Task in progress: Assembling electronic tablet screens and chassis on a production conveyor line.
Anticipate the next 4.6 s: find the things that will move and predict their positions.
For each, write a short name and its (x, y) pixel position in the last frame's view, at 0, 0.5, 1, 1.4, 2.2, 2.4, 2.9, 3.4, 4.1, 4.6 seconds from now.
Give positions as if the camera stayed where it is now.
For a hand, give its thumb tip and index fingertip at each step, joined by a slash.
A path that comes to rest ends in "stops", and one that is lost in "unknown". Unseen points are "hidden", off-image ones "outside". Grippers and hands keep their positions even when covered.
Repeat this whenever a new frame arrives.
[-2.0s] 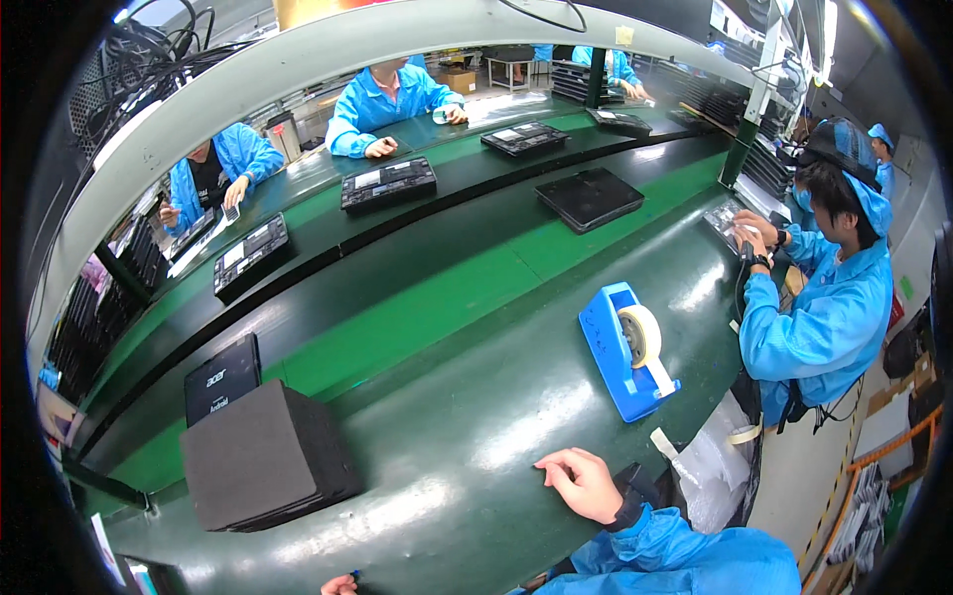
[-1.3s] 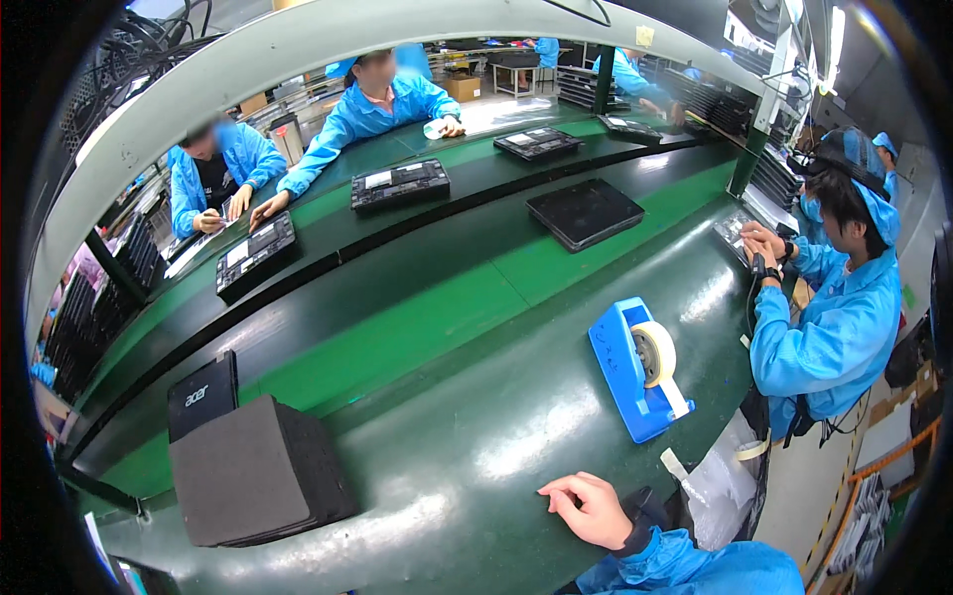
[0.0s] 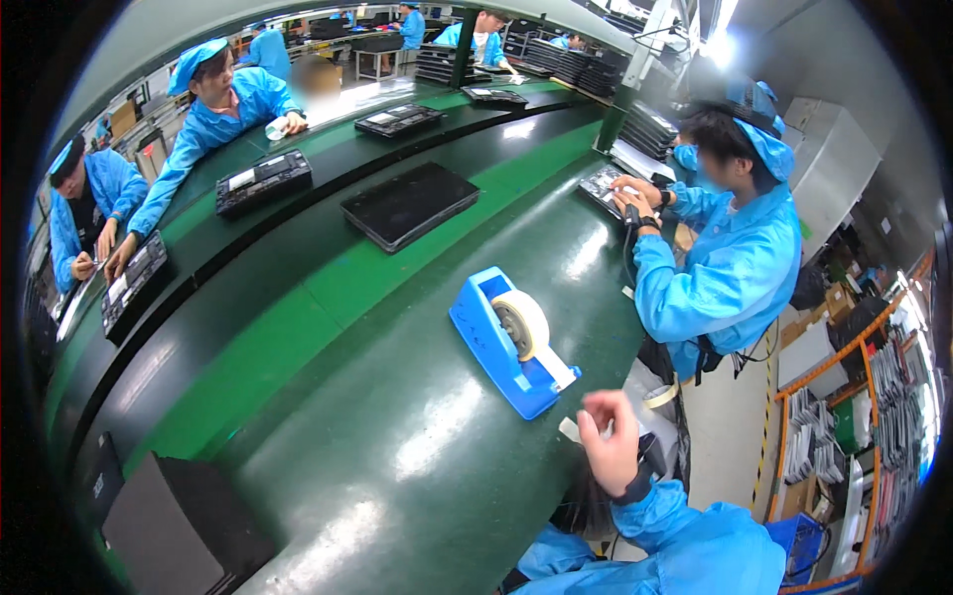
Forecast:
blue tape dispenser: (511, 342) (515, 314) (510, 302) stops
black Acer tablet: (411, 204) (411, 204) (411, 204) (411, 204) (411, 204) (389, 223) (381, 224) (411, 446) (390, 458) (358, 393)
black foam pad: hidden hidden hidden hidden hidden hidden (365, 266) (393, 468) (389, 474) (386, 479)
left hand: outside outside outside outside/(283, 583) (300, 299)/(304, 309) (303, 273)/(303, 295) (291, 271)/(296, 274) (311, 500)/(311, 493) (281, 495)/(302, 522) (269, 524)/(275, 484)
right hand: (579, 421)/(589, 407) (543, 365)/(563, 329) (510, 453)/(482, 425) (274, 517)/(258, 499) (392, 395)/(380, 398) (388, 410)/(378, 410) (390, 411)/(378, 412) (434, 362)/(446, 352) (420, 364)/(441, 373) (432, 347)/(425, 360)

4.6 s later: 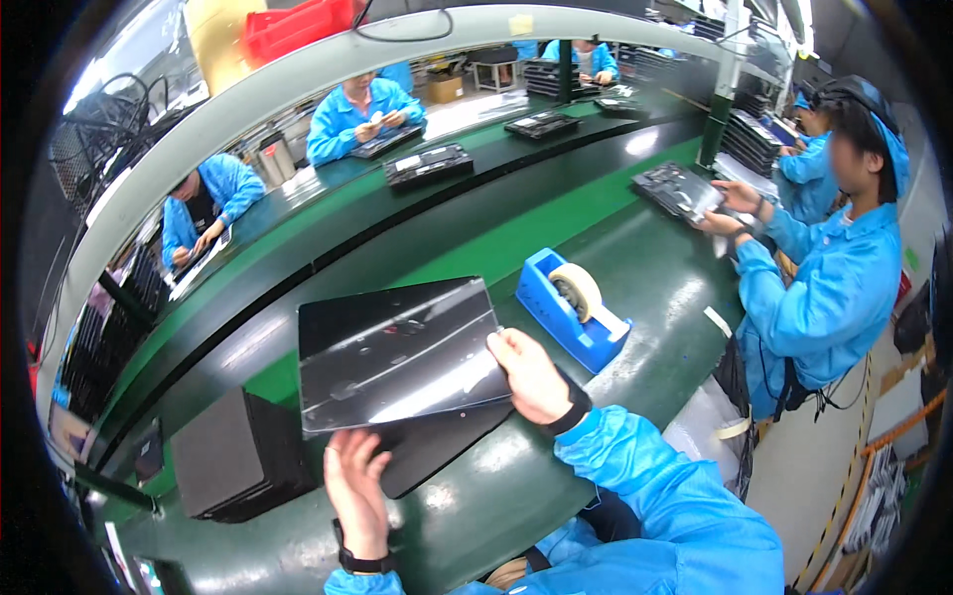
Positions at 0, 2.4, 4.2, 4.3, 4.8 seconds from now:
black Acer tablet: (399, 354) (407, 422) (397, 442) (397, 442) (405, 443)
small piece of masking tape: hidden (628, 329) (503, 437) (503, 437) (487, 425)
left hand: (323, 449)/(341, 425) (375, 462)/(371, 442) (396, 471)/(384, 440) (395, 469)/(384, 440) (384, 463)/(383, 446)
right hand: (493, 339)/(487, 349) (633, 338)/(624, 343) (495, 451)/(497, 408) (495, 449)/(500, 413) (475, 431)/(480, 431)

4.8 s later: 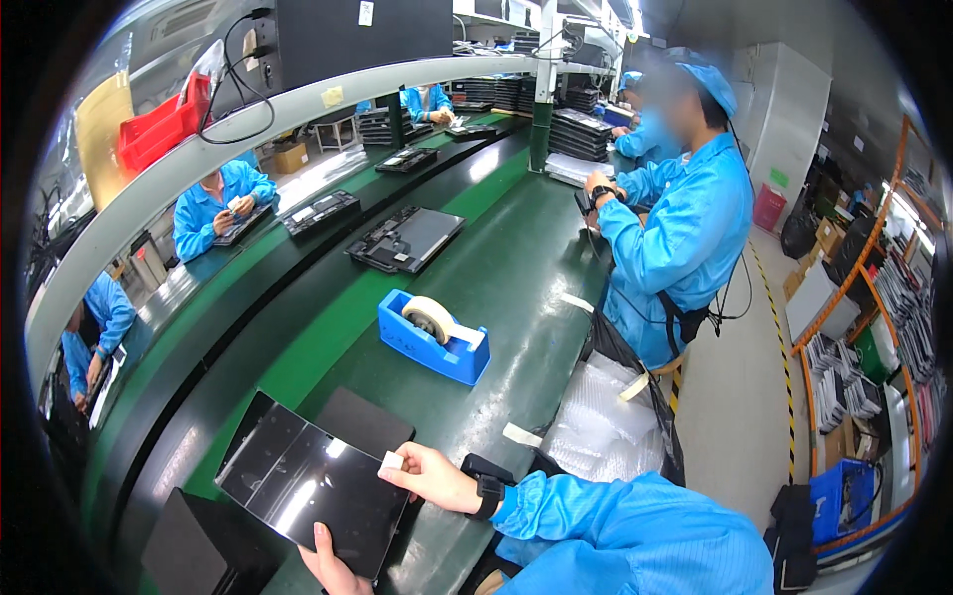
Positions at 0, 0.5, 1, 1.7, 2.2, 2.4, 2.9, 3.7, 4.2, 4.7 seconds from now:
black Acer tablet: (313, 485) (312, 484) (305, 488) (297, 478) (384, 496) (391, 501) (385, 466) (324, 496) (325, 495) (331, 492)
small piece of masking tape: (392, 464) (388, 474) (389, 475) (389, 455) (440, 403) (432, 402) (322, 387) (228, 500) (230, 499) (237, 493)
small piece of masking tape: hidden hidden hidden hidden hidden hidden hidden (470, 312) (484, 342) (441, 493)
left hand: (320, 526)/(314, 513) (318, 528)/(308, 519) (321, 537)/(303, 517) (329, 530)/(307, 508) (277, 551)/(276, 519) (309, 531)/(308, 513) (320, 568)/(346, 535) (326, 549)/(318, 533) (328, 550)/(319, 533) (335, 550)/(326, 531)
right hand: (383, 472)/(389, 471) (384, 459)/(388, 473) (412, 446)/(408, 438) (381, 514)/(364, 492) (462, 462)/(441, 436) (461, 458)/(441, 436) (432, 434)/(416, 411) (476, 304)/(478, 321) (489, 344)/(488, 352) (443, 493)/(410, 450)

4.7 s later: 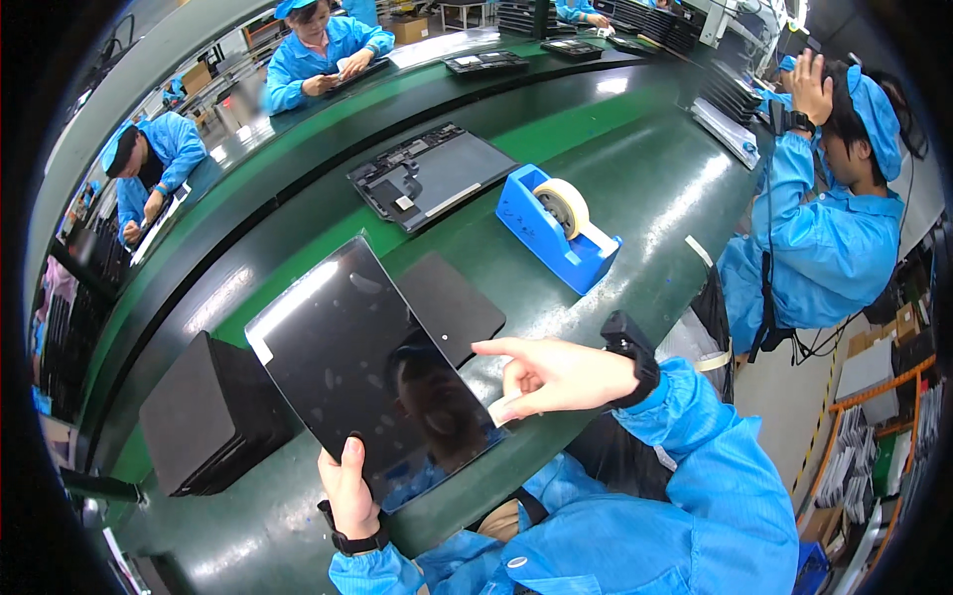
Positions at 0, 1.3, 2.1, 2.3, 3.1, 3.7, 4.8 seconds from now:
black Acer tablet: (372, 372) (603, 259) (703, 165) (703, 158) (707, 162) (742, 17) (510, 35)
small piece of masking tape: (262, 351) (306, 303) (470, 128) (478, 127) (493, 131) (543, 5) (445, 40)
small piece of masking tape: (499, 412) (543, 362) hidden hidden hidden hidden hidden
left hand: (353, 440)/(350, 413) (402, 413)/(397, 394) (436, 397)/(469, 342) (436, 399)/(468, 341) (441, 391)/(472, 338) (427, 263)/(470, 219) (388, 175)/(417, 158)
right hand: (503, 415)/(480, 350) (536, 355)/(530, 355) (569, 326)/(541, 344) (570, 329)/(539, 344) (574, 324)/(544, 340) (575, 225)/(546, 234) (490, 150)/(476, 159)

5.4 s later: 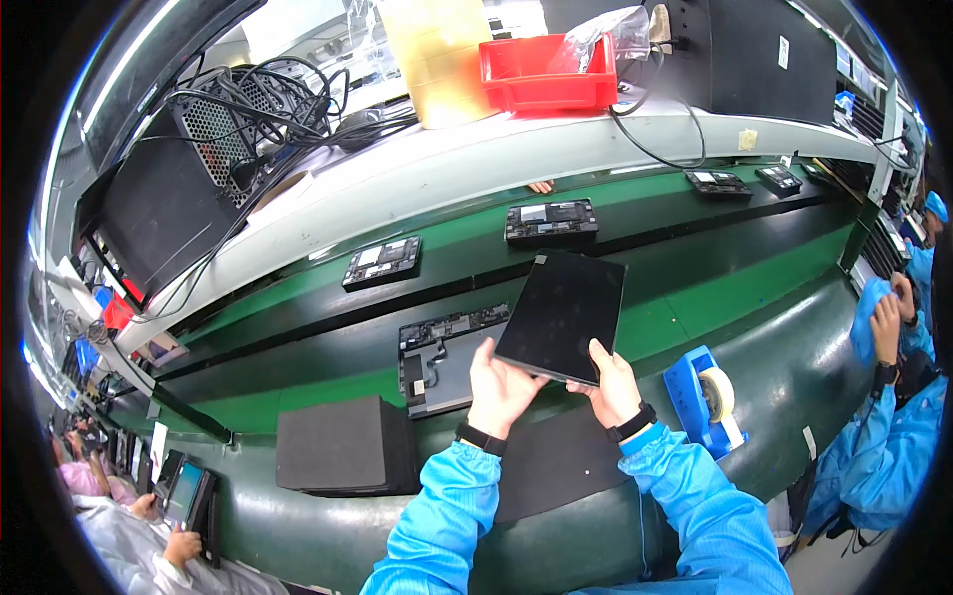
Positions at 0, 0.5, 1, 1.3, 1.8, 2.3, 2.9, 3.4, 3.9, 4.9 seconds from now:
black Acer tablet: (561, 317) (615, 311) (442, 398) stops
tablet screen with exposed circuit board: (451, 360) (453, 360) (471, 350) (462, 358) (534, 449) (559, 506) (531, 489) (538, 485) stops
small piece of masking tape: (541, 259) hidden hidden hidden hidden (408, 420) stops
left hand: (492, 337)/(530, 327) (403, 360)/(387, 378) (408, 353)/(406, 371) (402, 351)/(415, 362) (468, 444)/(472, 434) (457, 550)/(466, 507) (477, 465)/(478, 466) (467, 498)/(469, 488) (473, 497)/(475, 487) (478, 496)/(475, 493)
right hand: (598, 339)/(582, 345) (598, 318)/(591, 318) (533, 348)/(551, 346) (516, 349)/(532, 346) (626, 446)/(637, 427) (652, 510)/(661, 479) (635, 450)/(638, 417) (621, 446)/(617, 433) (616, 444)/(614, 431) (620, 451)/(649, 443)

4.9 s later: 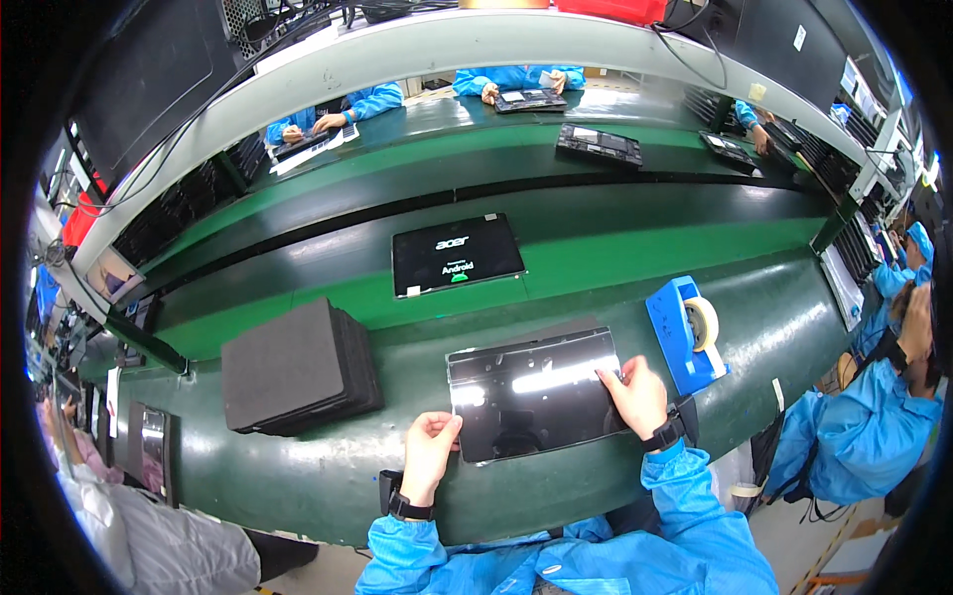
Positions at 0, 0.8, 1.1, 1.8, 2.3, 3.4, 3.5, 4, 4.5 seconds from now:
tablet screen with exposed circuit board: (536, 394) (535, 391) (541, 390) (524, 374) (505, 375) (536, 430) (536, 435) (511, 423) (513, 468)
left hand: (456, 417)/(451, 415) (453, 408)/(454, 410) (442, 408)/(452, 412) (460, 391)/(456, 362) (415, 380)/(434, 360) (453, 410)/(460, 396) (453, 408)/(461, 396) (414, 384)/(427, 373) (523, 373)/(530, 360)
right hand: (604, 373)/(631, 368) (617, 370)/(625, 386) (623, 395)/(609, 397) (622, 375)/(606, 377) (591, 406)/(581, 409) (579, 375)/(573, 371) (575, 377)/(569, 373) (578, 456)/(569, 442) (568, 486)/(555, 477)

